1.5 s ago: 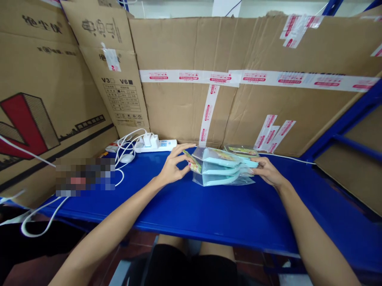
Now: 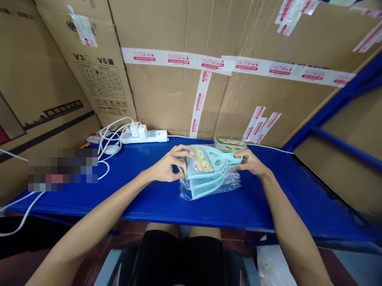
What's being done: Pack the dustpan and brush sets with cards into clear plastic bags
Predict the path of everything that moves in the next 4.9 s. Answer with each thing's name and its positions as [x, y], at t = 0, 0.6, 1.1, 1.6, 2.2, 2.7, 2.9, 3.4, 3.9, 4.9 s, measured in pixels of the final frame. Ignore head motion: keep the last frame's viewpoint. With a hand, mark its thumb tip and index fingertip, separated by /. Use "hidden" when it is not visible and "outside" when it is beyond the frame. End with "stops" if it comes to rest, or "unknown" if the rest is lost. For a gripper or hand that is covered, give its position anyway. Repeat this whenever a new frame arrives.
stack of light blue dustpans: [210, 176] [208, 167] [196, 150] [199, 151] [195, 148] stops
stack of light blue brushes: [214, 160] [210, 156] [199, 141] [200, 144] [196, 143] stops
bunch of clear plastic bags: [203, 174] [201, 163] [189, 147] [194, 145] [188, 144] stops
bunch of yellow-green label cards: [198, 160] [183, 151] [153, 137] [179, 150] [195, 169] [195, 168] [196, 167] [197, 164] [211, 169] [200, 168]
left hand: [186, 172]/[186, 178] [184, 154]/[177, 143] [154, 132]/[153, 127] [179, 149]/[181, 150] [190, 172]/[197, 162] [188, 168]/[189, 168] [188, 168]/[190, 167] [190, 166]/[188, 167] [200, 175]/[203, 160] [187, 166]/[192, 164]
right hand: [232, 168]/[240, 165] [232, 164]/[239, 162] [214, 159]/[221, 164] [210, 159]/[211, 151] [207, 173]/[200, 165] [207, 173]/[202, 168] [207, 171]/[201, 167] [210, 164]/[209, 162] [213, 174]/[215, 175] [213, 169]/[208, 168]

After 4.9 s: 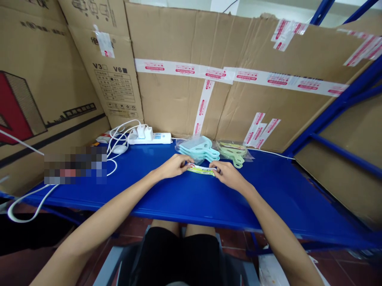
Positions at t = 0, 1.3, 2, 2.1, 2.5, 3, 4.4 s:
stack of light blue dustpans: [196, 150] [196, 150] [194, 150] [193, 150] [189, 152] [184, 155] [198, 161]
stack of light blue brushes: [198, 145] [198, 145] [195, 145] [194, 146] [190, 146] [184, 150] [198, 155]
bunch of clear plastic bags: [189, 146] [189, 146] [190, 143] [189, 144] [187, 144] [184, 148] [212, 70]
bunch of yellow-green label cards: [201, 170] [261, 187] stops
left hand: [190, 166]/[194, 165] [201, 171]/[205, 167] [190, 163]/[192, 164] [187, 164]/[190, 165] [176, 159]/[178, 161] [167, 156]/[173, 159] [186, 166]/[195, 150]
right hand: [214, 170]/[209, 170] [239, 158]/[235, 159] [215, 161]/[213, 159] [213, 162]/[211, 160] [207, 157]/[203, 159] [201, 156]/[198, 158] [255, 74]/[262, 71]

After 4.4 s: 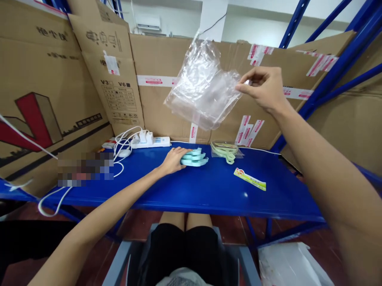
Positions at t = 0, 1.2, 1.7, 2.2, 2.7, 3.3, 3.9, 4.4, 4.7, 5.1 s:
bunch of clear plastic bags: [202, 87] [162, 176] [166, 171] [164, 171] [166, 171] [161, 155] [158, 157] [152, 159] [154, 158] [150, 159]
left hand: [185, 165]/[192, 150] [142, 167]/[147, 165] [151, 162]/[148, 157] [140, 162]/[139, 162] [151, 160]/[151, 155] [151, 162]/[145, 151] [149, 156]/[143, 150] [149, 165]/[148, 153] [154, 171]/[158, 158] [202, 175]/[203, 166]
right hand: [233, 90]/[237, 88] [162, 207]/[155, 204] [194, 156]/[188, 151] [187, 170]/[177, 173] [189, 174]/[176, 166] [175, 157]/[172, 151] [171, 157]/[173, 150] [163, 165]/[164, 154] [197, 152]/[193, 152] [195, 155]/[195, 155]

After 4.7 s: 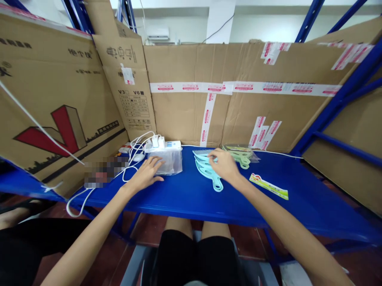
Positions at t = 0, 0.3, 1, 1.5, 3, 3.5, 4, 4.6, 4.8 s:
stack of light blue dustpans: [206, 165] [217, 164] [213, 151] [208, 146] [203, 144] [196, 146] [196, 146] [196, 146] [204, 146]
stack of light blue brushes: [204, 159] [213, 157] [213, 153] [206, 156] [204, 159] [200, 160] [206, 149] [206, 132] [223, 129]
left hand: [167, 174]/[169, 161] [215, 179]/[216, 170] [204, 164]/[204, 165] [196, 156]/[196, 158] [197, 159]/[200, 160] [194, 158]/[197, 159] [188, 153]/[192, 154] [196, 159]/[199, 160] [212, 162]/[209, 154]
right hand: [209, 156]/[205, 155] [207, 158]/[207, 158] [206, 158]/[208, 156] [210, 168]/[209, 168] [210, 158]/[211, 155] [212, 179]/[211, 175] [226, 159]/[228, 155] [210, 143]/[213, 141] [221, 141]/[224, 140]

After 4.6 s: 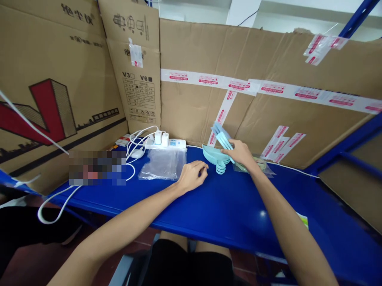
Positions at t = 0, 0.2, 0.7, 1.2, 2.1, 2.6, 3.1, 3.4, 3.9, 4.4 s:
stack of light blue dustpans: [215, 156] [220, 156] [217, 149] [204, 151] [202, 152] [202, 152] [204, 151] [205, 151] [216, 155] [216, 155]
stack of light blue brushes: [223, 138] [250, 139] [256, 155] [244, 158] [236, 158] [238, 160] [241, 162] [251, 164] stops
bagged green dustpan and brush sets: [258, 167] [258, 167] [258, 167] [258, 167] [258, 167] [258, 167] [258, 167] [258, 167] [256, 166] [278, 144]
left hand: [204, 168]/[208, 169] [222, 174]/[219, 164] [207, 167]/[214, 156] [204, 167]/[204, 156] [197, 156]/[188, 141] [184, 165]/[181, 150] [202, 168]/[204, 160] [201, 168]/[204, 160] [203, 162]/[201, 157] [200, 163]/[202, 159]
right hand: [222, 151]/[224, 148] [235, 150]/[237, 149] [228, 162]/[228, 160] [226, 166]/[227, 164] [226, 164]/[226, 160] [225, 168]/[226, 158] [224, 169]/[224, 159] [231, 159]/[236, 155] [256, 177]/[268, 168] [280, 165]/[294, 169]

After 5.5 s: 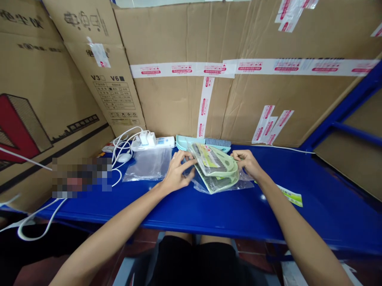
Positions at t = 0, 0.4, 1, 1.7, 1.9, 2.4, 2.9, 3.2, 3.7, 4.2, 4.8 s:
bagged green dustpan and brush sets: [218, 168] [216, 169] [214, 168] [218, 175] [221, 174] [218, 176] [217, 176] [220, 177] [228, 169] [228, 178] [209, 190]
bunch of yellow-green label cards: [207, 156] [205, 157] [205, 156] [208, 161] [209, 162] [209, 165] [209, 166] [205, 167] [202, 166] [179, 155] [189, 148]
left hand: [194, 168]/[198, 163] [195, 169]/[199, 168] [194, 167]/[196, 159] [195, 169]/[194, 155] [194, 170]/[199, 164] [193, 172]/[204, 160] [192, 172]/[201, 154] [195, 172]/[205, 164] [194, 170]/[203, 165] [170, 150]/[170, 147] [187, 160]/[182, 157]
right hand: [238, 167]/[243, 161] [239, 167]/[243, 160] [238, 168]/[243, 161] [243, 167]/[247, 161] [244, 167]/[248, 161] [243, 168]/[247, 163] [241, 168]/[246, 163] [243, 167]/[247, 162] [253, 164]/[258, 159] [252, 167]/[256, 160] [232, 177]/[232, 173]

